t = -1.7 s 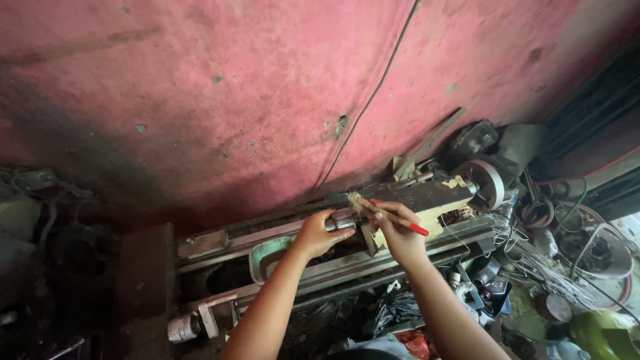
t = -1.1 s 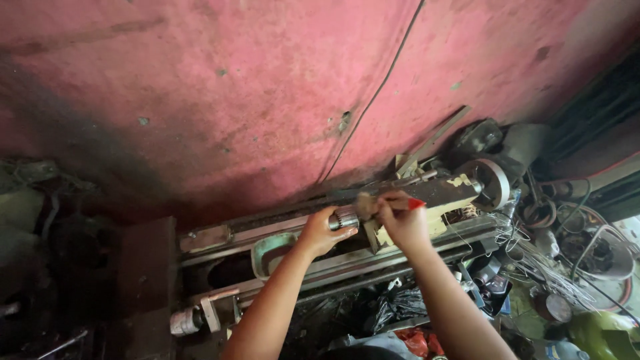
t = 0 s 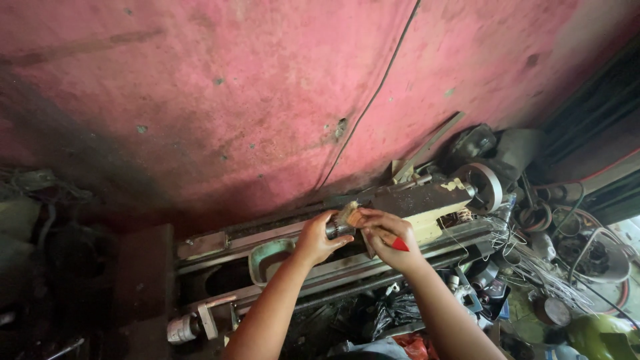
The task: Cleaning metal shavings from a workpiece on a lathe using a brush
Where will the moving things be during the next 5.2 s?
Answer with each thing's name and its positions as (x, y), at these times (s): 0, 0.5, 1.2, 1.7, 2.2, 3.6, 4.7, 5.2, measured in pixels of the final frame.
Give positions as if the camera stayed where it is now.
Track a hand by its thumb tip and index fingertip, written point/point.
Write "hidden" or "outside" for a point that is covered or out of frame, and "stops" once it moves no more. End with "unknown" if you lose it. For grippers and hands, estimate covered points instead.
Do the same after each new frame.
paintbrush with red-tipped wooden handle: (371, 227) (368, 230) (340, 263) (313, 269) (318, 270) (235, 272) (223, 264) (227, 262)
pale green plastic tub: (272, 261) (272, 261) (272, 261) (262, 267) (252, 247) (182, 266) stops
left hand: (355, 240)/(341, 212) (353, 241)/(343, 212) (304, 278)/(291, 225) (264, 300)/(268, 238) (263, 281)/(248, 229) (214, 292)/(185, 246) (209, 290)/(189, 244) (207, 287)/(183, 242)
right hand: (364, 228)/(361, 227) (360, 231)/(358, 232) (334, 263)/(330, 263) (309, 272)/(306, 270) (316, 276)/(313, 270) (231, 280)/(227, 273) (224, 271)/(214, 264) (224, 270)/(215, 264)

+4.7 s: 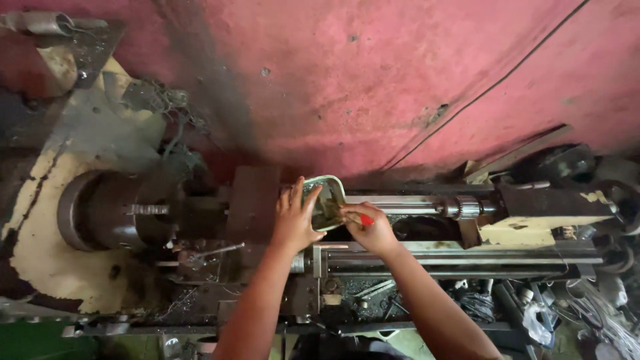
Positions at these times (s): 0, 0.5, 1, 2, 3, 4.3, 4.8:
paintbrush with red-tipped wooden handle: (347, 214) (352, 213) (355, 204) (311, 223) (319, 224) (349, 224) (352, 224)
pale green plastic tub: (321, 203) (318, 200) (288, 190) (270, 190) (273, 194) (305, 200) (313, 200)
left hand: (321, 234)/(319, 188) (319, 232)/(312, 185) (302, 218)/(278, 180) (289, 211)/(256, 179) (296, 210)/(262, 184) (318, 229)/(301, 184) (324, 231)/(308, 181)
right hand: (346, 220)/(340, 212) (347, 220)/(342, 212) (353, 208)/(350, 203) (304, 229)/(300, 218) (318, 231)/(313, 220) (346, 233)/(345, 219) (347, 230)/(344, 220)

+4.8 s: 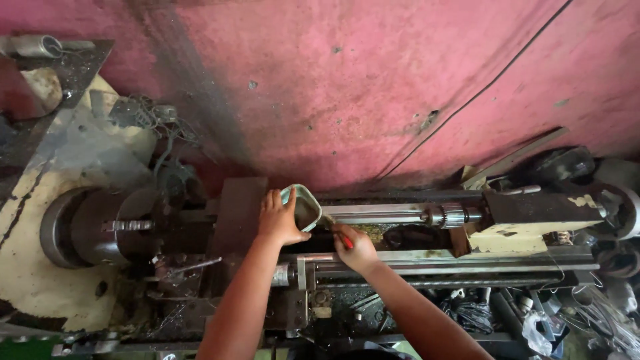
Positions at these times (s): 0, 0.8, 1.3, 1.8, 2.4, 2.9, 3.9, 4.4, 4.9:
paintbrush with red-tipped wooden handle: (337, 231) (351, 232) (346, 235) (386, 237) (395, 237) (377, 236) (403, 236) (370, 239) (364, 236)
pale green plastic tub: (297, 208) (296, 207) (298, 210) (301, 210) (318, 212) (324, 217) (337, 215) (333, 213) (308, 204)
left hand: (309, 238)/(292, 189) (307, 235)/(299, 186) (309, 239)/(301, 191) (310, 238)/(305, 191) (324, 243)/(324, 193) (327, 248)/(333, 200) (340, 247)/(345, 197) (339, 244)/(340, 195) (321, 234)/(308, 186)
right hand: (332, 237)/(329, 227) (345, 237)/(345, 225) (340, 243)/(342, 230) (383, 242)/(384, 232) (389, 241)/(390, 237) (369, 245)/(373, 237) (397, 239)/(397, 231) (363, 243)/(364, 240) (359, 241)/(361, 238)

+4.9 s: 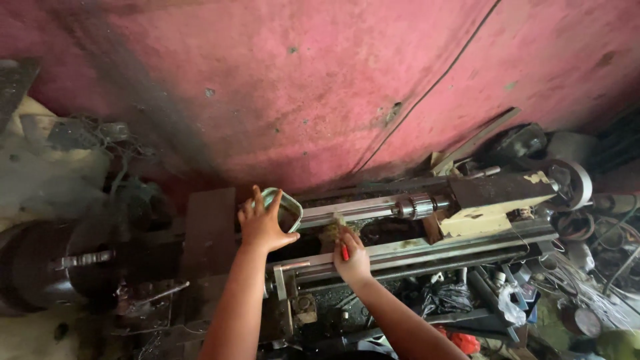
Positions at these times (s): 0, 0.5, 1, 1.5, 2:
paintbrush with red-tipped wooden handle: (341, 236) (342, 238) (316, 243) (322, 244) (331, 245)
left hand: (297, 239)/(278, 192) (300, 235)/(264, 194) (295, 233)/(262, 190) (293, 235)/(268, 191) (294, 229)/(291, 211)
right hand: (336, 241)/(337, 238) (337, 240)/(334, 235) (310, 247)/(305, 240) (320, 252)/(313, 242) (330, 249)/(324, 238)

